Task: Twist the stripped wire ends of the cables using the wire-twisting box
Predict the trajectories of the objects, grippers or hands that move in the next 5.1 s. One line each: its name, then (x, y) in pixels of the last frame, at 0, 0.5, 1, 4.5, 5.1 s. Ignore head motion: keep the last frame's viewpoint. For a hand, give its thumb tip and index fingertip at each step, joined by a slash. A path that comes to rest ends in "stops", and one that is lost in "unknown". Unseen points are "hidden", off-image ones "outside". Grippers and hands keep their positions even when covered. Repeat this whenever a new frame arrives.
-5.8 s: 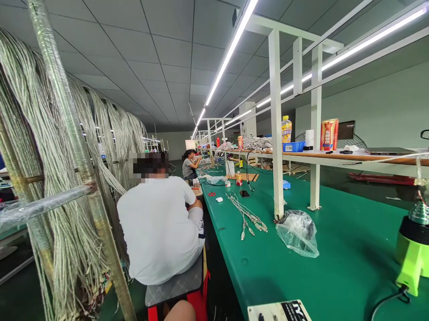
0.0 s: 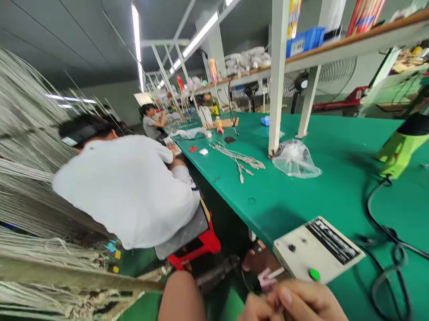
grey cable with stripped wire ends: hidden (277, 286) (277, 296) outside (251, 305)

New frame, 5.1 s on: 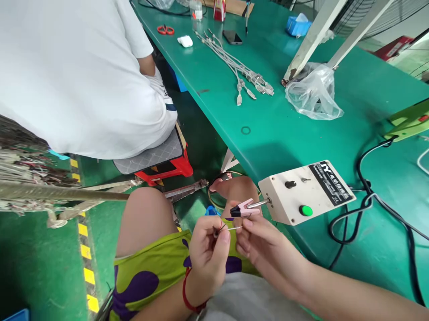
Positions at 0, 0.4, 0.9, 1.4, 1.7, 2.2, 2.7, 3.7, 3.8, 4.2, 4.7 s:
grey cable with stripped wire ends: (223, 230) (216, 220) (207, 213) (208, 217) (205, 216) (211, 217) (216, 216) stops
left hand: (221, 230)/(223, 234) (220, 216)/(219, 221) (209, 211)/(209, 218) (211, 212)/(211, 219) (207, 212)/(206, 217) (214, 217)/(212, 219) (217, 214)/(217, 219) (222, 213)/(221, 221) stops
right hand: (240, 220)/(239, 224) (253, 203)/(240, 199) (253, 203)/(244, 204) (250, 207)/(242, 197) (249, 207)/(242, 200) (253, 203)/(242, 200) stops

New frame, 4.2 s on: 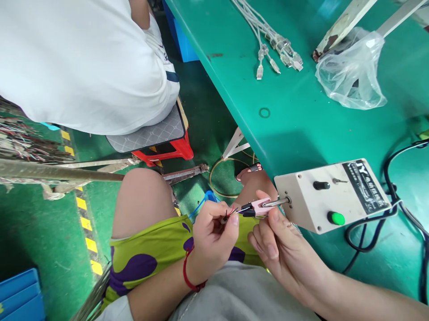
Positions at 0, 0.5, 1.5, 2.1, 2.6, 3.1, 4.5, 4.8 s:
grey cable with stripped wire ends: (227, 217) (226, 214) (225, 212) (220, 217) (241, 244) (249, 253) (229, 217) (229, 218)
left hand: (235, 214)/(232, 218) (234, 211)/(231, 218) (231, 210)/(226, 217) (223, 214)/(220, 219) (244, 239)/(244, 239) (254, 245)/(262, 249) (233, 214)/(231, 223) (235, 214)/(232, 223)
right hand: (268, 202)/(254, 197) (271, 204)/(253, 197) (250, 243)/(241, 223) (250, 235)/(250, 228) (259, 236)/(255, 242) (264, 242)/(261, 246) (270, 199)/(252, 198) (270, 199)/(252, 198)

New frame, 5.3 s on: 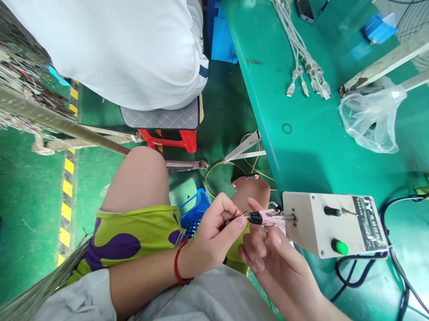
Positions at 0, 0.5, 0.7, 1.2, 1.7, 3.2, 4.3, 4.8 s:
grey cable with stripped wire ends: (234, 218) (233, 214) (226, 219) (245, 255) (255, 266) (247, 252) (230, 214) (234, 212)
left hand: (243, 215)/(236, 222) (237, 215)/(229, 221) (226, 223)/(221, 226) (253, 263)/(250, 260) (253, 270)/(265, 274) (250, 252)/(260, 253) (242, 213)/(234, 218) (245, 213)/(233, 219)
right hand: (267, 222)/(248, 206) (251, 228)/(254, 241) (247, 234)/(243, 229) (256, 250)/(247, 250) (260, 247)/(256, 252) (258, 244)/(254, 254) (286, 211)/(261, 202) (282, 210)/(263, 208)

